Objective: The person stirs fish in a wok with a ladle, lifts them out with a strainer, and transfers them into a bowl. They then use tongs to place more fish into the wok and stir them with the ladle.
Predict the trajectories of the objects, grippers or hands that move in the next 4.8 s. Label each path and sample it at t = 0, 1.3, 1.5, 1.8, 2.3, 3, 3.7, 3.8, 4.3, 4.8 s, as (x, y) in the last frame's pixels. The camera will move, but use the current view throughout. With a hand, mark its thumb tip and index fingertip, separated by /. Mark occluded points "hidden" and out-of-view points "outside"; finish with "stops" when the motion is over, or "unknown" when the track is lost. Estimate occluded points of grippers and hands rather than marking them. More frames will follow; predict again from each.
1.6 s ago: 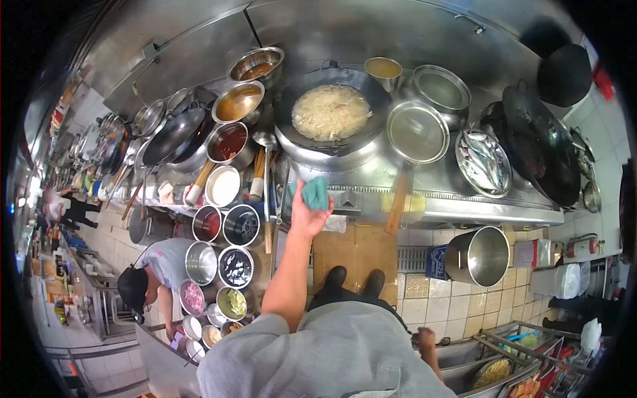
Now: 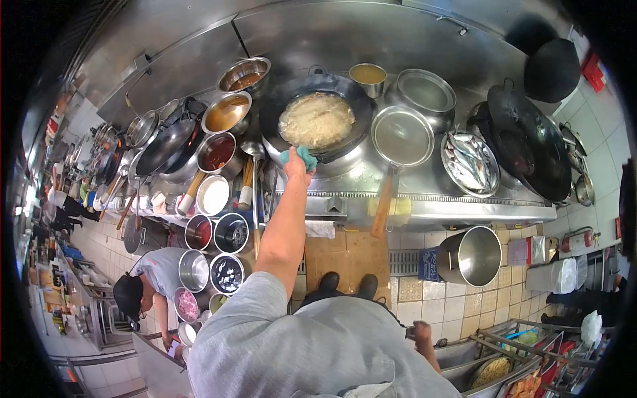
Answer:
teal cloth: (300, 158) (251, 293) (248, 300) stops
white towel: (320, 229) (320, 229) (320, 229) (320, 229) (314, 239) (315, 251) (310, 249) (310, 247) (313, 230) (313, 230)
mesh skimmer with metal handle: (402, 137) (402, 137) (402, 137) (402, 137) (402, 137) (402, 137) (402, 137) (402, 137) (402, 137) (407, 124)
left hand: (295, 147)/(299, 154) (256, 295)/(246, 286) (288, 280)/(282, 271) (311, 233)/(305, 231) (313, 258)/(312, 267) (308, 275)/(306, 284) (305, 276)/(304, 281) (305, 277)/(303, 280) (304, 285)/(301, 283) (306, 308)/(307, 309)
right hand: (413, 325)/(413, 323) (411, 317)/(409, 314) (405, 326)/(406, 324) (405, 324)/(404, 324) (355, 376)/(355, 375) (355, 357)/(356, 356) (376, 319)/(373, 319) (378, 305)/(376, 306) (384, 215)/(392, 215) (418, 195)/(415, 190)

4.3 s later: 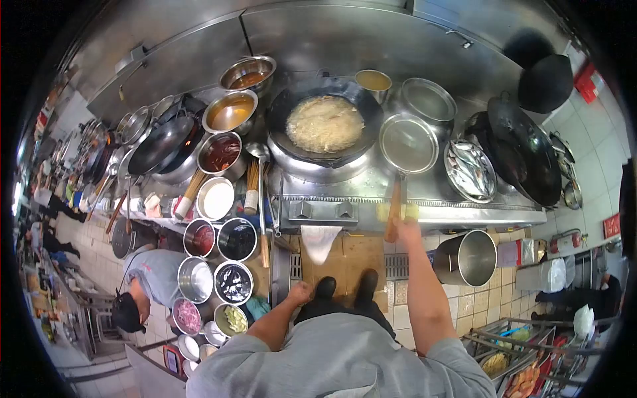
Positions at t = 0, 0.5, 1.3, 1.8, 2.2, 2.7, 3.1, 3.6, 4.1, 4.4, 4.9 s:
mesh skimmer with metal handle: (408, 144) (415, 132) (341, 117) (337, 119) (344, 127) (330, 116) (330, 119) (340, 106) (322, 104) (324, 108) (341, 110)
left hand: (311, 291)/(308, 289) (316, 315)/(316, 316) (305, 320)/(307, 323) (306, 322)/(307, 326) (303, 315)/(305, 319) stops
right hand: (397, 220)/(404, 220) (433, 201)/(428, 197) (415, 167)/(401, 149) (407, 171)/(395, 152) (418, 181)/(406, 163) (402, 153)/(389, 137) (400, 161)/(389, 145) (427, 162)/(413, 143) (396, 138)/(383, 125) (402, 144)/(387, 130) (426, 152)/(410, 133)

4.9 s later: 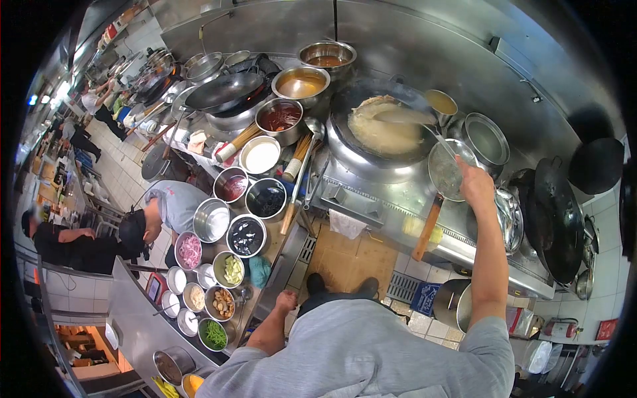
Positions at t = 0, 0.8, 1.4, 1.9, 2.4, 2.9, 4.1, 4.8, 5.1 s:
mesh skimmer with metal handle: (404, 117) (388, 104) (401, 100) (400, 100) (399, 106) (391, 91) (397, 109) (369, 136) (376, 113)
left hand: (295, 294)/(298, 297) (290, 303)/(294, 308) (292, 301)/(295, 305) (290, 300)/(294, 305) (289, 305)/(292, 308) (292, 302)/(295, 305) (293, 305)/(294, 309) (295, 293)/(297, 298) (292, 299)/(295, 303)
right hand: (469, 180)/(459, 157) (458, 167)/(447, 147) (452, 144)/(445, 131) (450, 146)/(442, 132) (462, 157)/(451, 141) (442, 144)/(435, 126) (463, 180)/(456, 159) (439, 199)/(431, 180) (434, 186)/(430, 168)

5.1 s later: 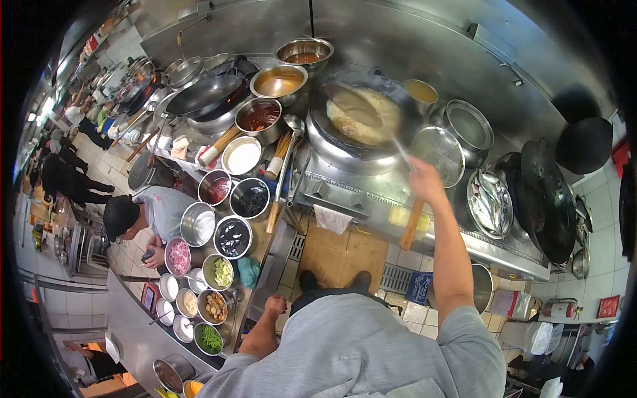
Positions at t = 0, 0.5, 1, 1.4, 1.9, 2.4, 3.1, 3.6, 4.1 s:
mesh skimmer with metal handle: (351, 104) (404, 96) (387, 111) (362, 110) (341, 108) (357, 69) (369, 96) (390, 88) (390, 120)
right hand: (415, 173)/(410, 156) (426, 157)/(427, 145) (429, 179)/(427, 165) (429, 184)/(426, 169) (388, 172)/(384, 157) (404, 127)/(401, 113) (417, 126)/(417, 124) (452, 144)/(443, 127) (462, 166)/(447, 147)

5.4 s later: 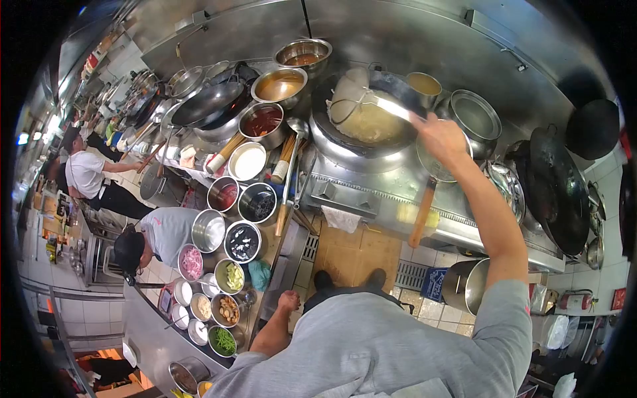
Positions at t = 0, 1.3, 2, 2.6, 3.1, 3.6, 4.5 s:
mesh skimmer with metal handle: (348, 97) (405, 96) (362, 107) (350, 87) (379, 95) (451, 132) (444, 150)
left hand: (298, 294)/(299, 298) (302, 288)/(303, 290) (301, 293)/(302, 297) (301, 290)/(300, 294) (300, 301)/(302, 305) (299, 298)/(298, 302) (313, 274)/(313, 279)
right hand: (432, 131)/(414, 113) (428, 164)/(429, 148) (449, 182)/(441, 163) (415, 156)/(409, 140) (424, 156)/(419, 137) (445, 204)/(448, 193) (438, 242)/(434, 244)

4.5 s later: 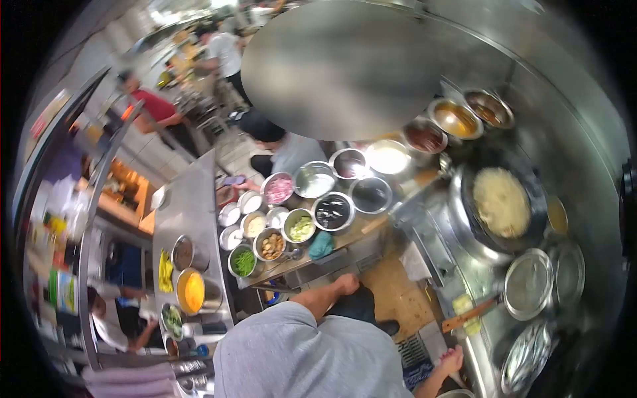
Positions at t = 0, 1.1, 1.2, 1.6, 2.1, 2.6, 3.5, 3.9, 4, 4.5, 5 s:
white towel: (413, 265) (398, 272) (399, 271) (402, 271) (393, 282) (396, 280) (392, 272) (392, 273) (391, 274) (395, 270) (396, 270)
left hand: (358, 283)/(354, 286) (361, 283)/(357, 285) (362, 281)/(359, 282) (371, 292)/(367, 294) (355, 307)/(349, 306) (354, 303)/(347, 306) (345, 284)/(339, 287) (341, 289)/(336, 289) (344, 290)/(338, 288) (360, 286)/(356, 284) (352, 284)/(352, 278)
right hand: (459, 348)/(456, 347) (381, 336)/(380, 341) (393, 327)/(391, 333) (396, 272)/(392, 276) (390, 289)/(384, 288) (388, 290)/(381, 290) (379, 322)/(379, 325) (373, 372)/(377, 373) (374, 371)/(378, 371) (392, 357)/(391, 358) (353, 369)/(357, 373)

